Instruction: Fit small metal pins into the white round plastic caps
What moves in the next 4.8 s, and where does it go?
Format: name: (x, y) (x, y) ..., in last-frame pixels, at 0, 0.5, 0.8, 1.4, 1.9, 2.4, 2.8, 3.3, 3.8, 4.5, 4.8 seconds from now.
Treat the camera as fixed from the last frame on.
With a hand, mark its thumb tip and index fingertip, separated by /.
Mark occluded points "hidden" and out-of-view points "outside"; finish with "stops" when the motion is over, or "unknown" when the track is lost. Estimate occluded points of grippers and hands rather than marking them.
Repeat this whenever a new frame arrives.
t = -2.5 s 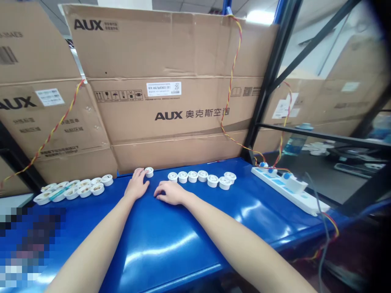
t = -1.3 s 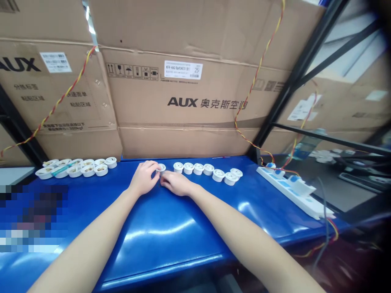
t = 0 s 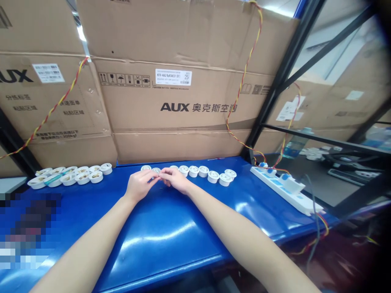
white round plastic cap: (145, 168) (147, 169) (142, 171) (151, 170) (155, 173) (155, 175) (156, 174) (159, 175) (165, 174) stops
left hand: (160, 177)/(159, 179) (154, 179)/(152, 168) (147, 177)/(145, 169) (153, 174)/(152, 165) (156, 177)/(156, 169) (157, 178)/(157, 170) (157, 179)/(158, 170) (158, 181)/(159, 170) (155, 180)/(155, 174) stops
right hand: (159, 174)/(159, 178) (161, 172)/(162, 176) (160, 175)/(161, 178) (160, 171)/(160, 173) (159, 173)/(159, 175) (158, 174)/(161, 175) (157, 176)/(162, 173) (155, 182)/(159, 172) (159, 178)/(164, 170) (160, 180)/(162, 174) (163, 177)/(161, 173)

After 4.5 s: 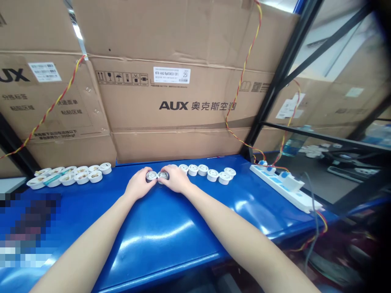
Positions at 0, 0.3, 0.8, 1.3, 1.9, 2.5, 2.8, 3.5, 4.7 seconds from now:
right hand: (159, 179)/(161, 173) (163, 176)/(160, 172) (161, 177)/(162, 177) (162, 190)/(162, 188) (161, 182)/(161, 184) (158, 176)/(159, 181) stops

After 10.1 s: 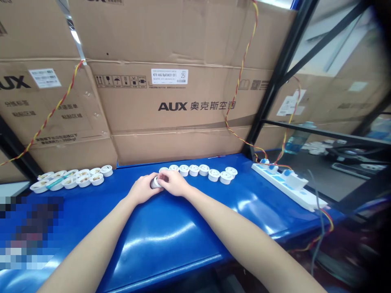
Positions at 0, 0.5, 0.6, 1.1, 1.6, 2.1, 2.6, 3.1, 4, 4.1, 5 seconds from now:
white round plastic cap: (156, 181) (157, 181) (157, 181) (156, 182) (156, 181) (157, 182) (156, 180) (149, 177) stops
left hand: (162, 188)/(162, 179) (162, 188)/(162, 179) (162, 188)/(162, 179) (161, 188)/(161, 178) (161, 188)/(161, 179) (161, 188)/(163, 178) (159, 187)/(160, 176) (152, 181)/(154, 174) stops
right hand: (160, 181)/(159, 182) (161, 180)/(159, 181) (162, 180)/(160, 181) (162, 179)/(160, 180) (160, 180)/(157, 181) (159, 182)/(160, 177) (167, 175)/(163, 174) (166, 179)/(162, 172) (160, 186)/(156, 173) (160, 188)/(155, 172) (164, 183)/(162, 168)

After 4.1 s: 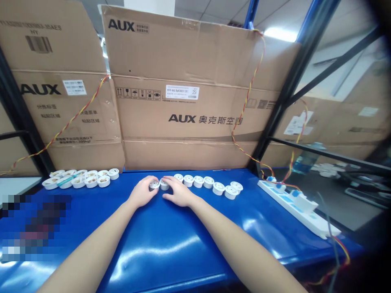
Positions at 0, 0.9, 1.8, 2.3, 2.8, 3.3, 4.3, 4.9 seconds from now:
white round plastic cap: (155, 185) (155, 185) (154, 185) (158, 186) (156, 189) (153, 187) (148, 176) (152, 169)
white round plastic cap: (164, 184) (170, 180) (167, 185) (168, 186) (167, 188) (168, 185) (164, 179) (162, 169)
left hand: (157, 188)/(159, 183) (158, 188)/(160, 184) (159, 191)/(157, 181) (157, 191)/(163, 181) (153, 188)/(162, 188) (150, 187)/(160, 186) (151, 181)/(150, 183) (153, 184)/(153, 179)
right hand: (164, 197)/(161, 180) (168, 191)/(167, 176) (167, 194)/(165, 182) (172, 191)/(165, 184) (170, 188)/(162, 186) (173, 189)/(166, 182) (164, 191)/(162, 187) (171, 183)/(171, 179)

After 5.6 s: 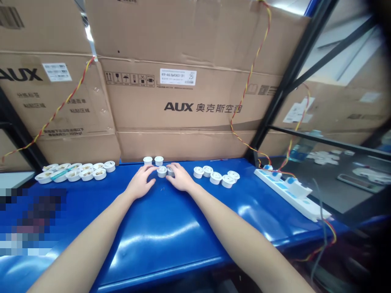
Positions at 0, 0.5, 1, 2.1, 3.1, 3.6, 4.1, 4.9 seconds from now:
white round plastic cap: (162, 171) (151, 174) (151, 174) (147, 169) (141, 161) stops
white round plastic cap: (170, 171) (164, 173) (167, 172) (169, 169) (169, 160) stops
white round plastic cap: (198, 172) (198, 172) (198, 172) (198, 172) (198, 172) (190, 171) (182, 171) (168, 168)
white round plastic cap: (208, 171) (208, 171) (208, 171) (208, 171) (208, 171) hidden hidden (176, 166)
left hand: (154, 179)/(159, 169) (155, 179)/(156, 174) (152, 179)/(153, 168) (143, 172)/(140, 167) (148, 174)/(142, 167) (147, 174)/(142, 172) (147, 176)/(146, 173) (149, 177)/(153, 170)
right hand: (167, 176)/(166, 165) (163, 179)/(162, 169) (168, 179)/(165, 168) (172, 174)/(176, 167) (170, 171)/(171, 167) (189, 167)/(199, 163) (175, 172)/(184, 166) (172, 168)/(173, 162)

